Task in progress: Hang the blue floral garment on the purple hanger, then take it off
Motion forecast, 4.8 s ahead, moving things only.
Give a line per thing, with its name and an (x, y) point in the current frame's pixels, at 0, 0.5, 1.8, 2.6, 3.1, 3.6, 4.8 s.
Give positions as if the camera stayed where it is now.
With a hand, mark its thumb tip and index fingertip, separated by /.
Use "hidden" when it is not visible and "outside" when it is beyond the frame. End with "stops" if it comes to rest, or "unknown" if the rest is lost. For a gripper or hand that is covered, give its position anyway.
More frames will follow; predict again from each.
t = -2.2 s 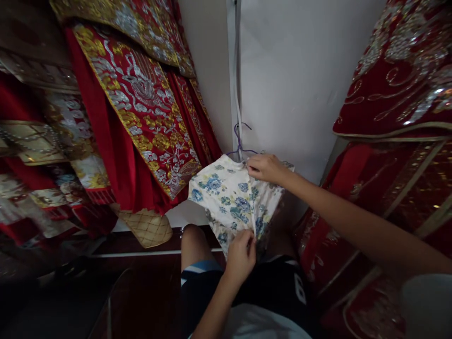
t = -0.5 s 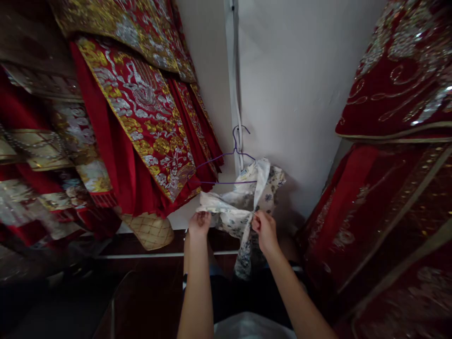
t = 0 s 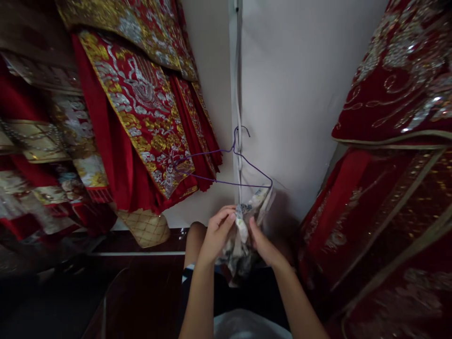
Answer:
white garment with blue flowers: (242, 237) (266, 250) (242, 219) (242, 209) (243, 207) (240, 203) (210, 255)
purple wire hanger: (232, 164) (232, 164) (232, 164) (232, 164) (232, 164) (233, 151) (200, 207)
left hand: (235, 215)/(239, 219) (241, 264)/(234, 269) (203, 193)/(205, 195) (207, 168)/(210, 170) (210, 155)/(208, 164) (209, 165)/(205, 171) (221, 176)/(237, 184)

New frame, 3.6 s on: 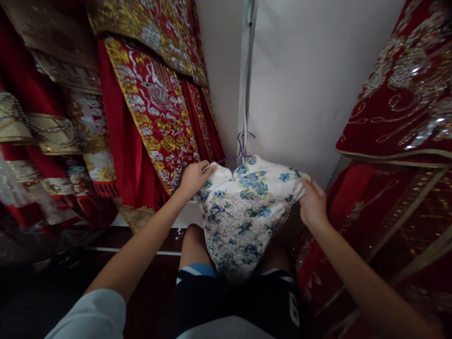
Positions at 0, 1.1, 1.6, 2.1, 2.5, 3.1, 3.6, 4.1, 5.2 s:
white garment with blue flowers: (242, 207) (211, 256) (236, 205) (236, 212) (235, 215) (226, 212) (242, 205) (239, 201) (248, 218)
purple wire hanger: (239, 156) (206, 208) (248, 153) (246, 161) stops
left hand: (213, 167)/(209, 173) (226, 179)/(241, 188) (207, 225)/(213, 217) (220, 238)/(215, 227) (224, 245)/(219, 237) (219, 247)/(213, 240) (245, 248)/(247, 253) (246, 245)/(249, 251) (215, 211)/(214, 214)
right hand: (298, 174)/(292, 172) (284, 205)/(278, 208) unknown

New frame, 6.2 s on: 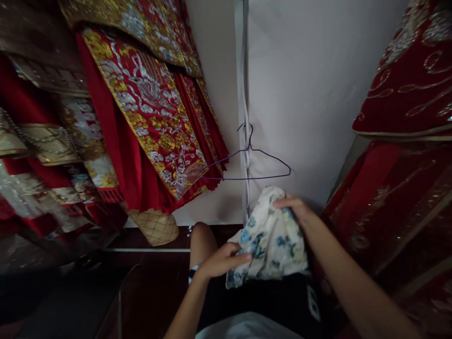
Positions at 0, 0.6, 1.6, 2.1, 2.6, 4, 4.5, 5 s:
white garment with blue flowers: (268, 243) (235, 211) (247, 213) (258, 205) (252, 209) hidden hidden (241, 205)
left hand: (244, 253)/(240, 253) (201, 190)/(201, 202) (232, 158)/(232, 160) (223, 156)/(218, 159) (220, 158)/(218, 160) unknown
right hand: (271, 207)/(268, 203) (260, 184)/(263, 184) (279, 182)/(276, 177) unknown

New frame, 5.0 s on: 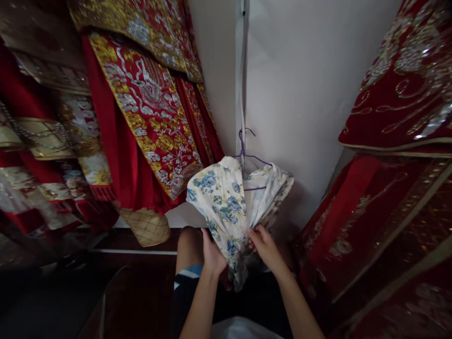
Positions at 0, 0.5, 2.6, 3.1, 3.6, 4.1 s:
white garment with blue flowers: (234, 207) (233, 209) (244, 222) (245, 258) (251, 239) (228, 219)
right hand: (248, 229)/(250, 236) (251, 233)/(252, 242) (256, 219)/(257, 227) (241, 231)/(237, 225) (257, 203)/(258, 205) (248, 184)/(248, 186)

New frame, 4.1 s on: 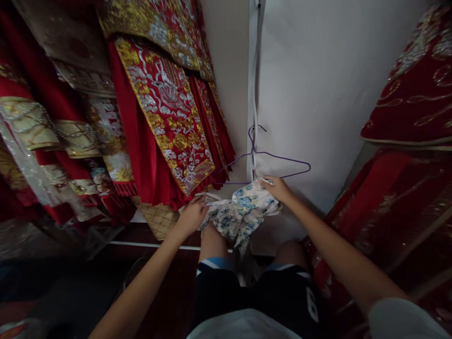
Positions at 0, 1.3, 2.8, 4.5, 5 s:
white garment with blue flowers: (240, 215) (266, 208) (259, 210) (268, 204) (257, 202)
purple wire hanger: (256, 163) (256, 163) (256, 163) (256, 163) (230, 167)
left hand: (209, 206)/(211, 205) (228, 176)/(234, 175) unknown
right hand: (260, 181)/(260, 183) (295, 175)/(307, 158) (294, 178)/(297, 170) (333, 156)/(327, 156) (288, 164)/(280, 168)

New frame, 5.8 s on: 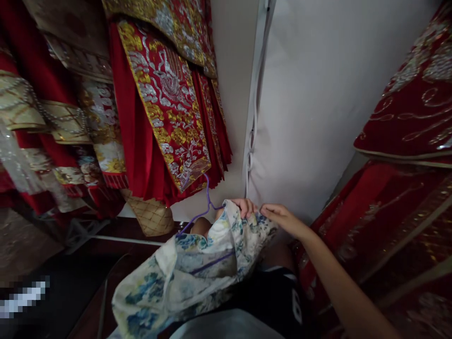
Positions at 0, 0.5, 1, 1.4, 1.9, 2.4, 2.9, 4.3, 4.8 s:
white garment with blue flowers: (198, 268) (257, 213) (244, 215) (242, 214) (242, 211) (250, 209) (251, 207) (258, 210) (250, 208)
purple wire hanger: (209, 218) (280, 153) (255, 156) (262, 159) stops
left hand: (253, 204)/(242, 214) (216, 202)/(235, 206) (225, 238)/(226, 225) (226, 252)/(227, 243) (235, 259)/(237, 249) (237, 258)/(223, 238) (253, 251)/(255, 256) (264, 185)/(267, 186) (212, 152)/(215, 155)
right hand: (261, 212)/(264, 220) (321, 187)/(312, 190) (293, 174)/(284, 177) (304, 185)/(299, 181) (258, 222)/(262, 235) (251, 244)/(253, 260) (254, 233)/(253, 248) (269, 186)/(262, 195) (256, 196)/(252, 205)

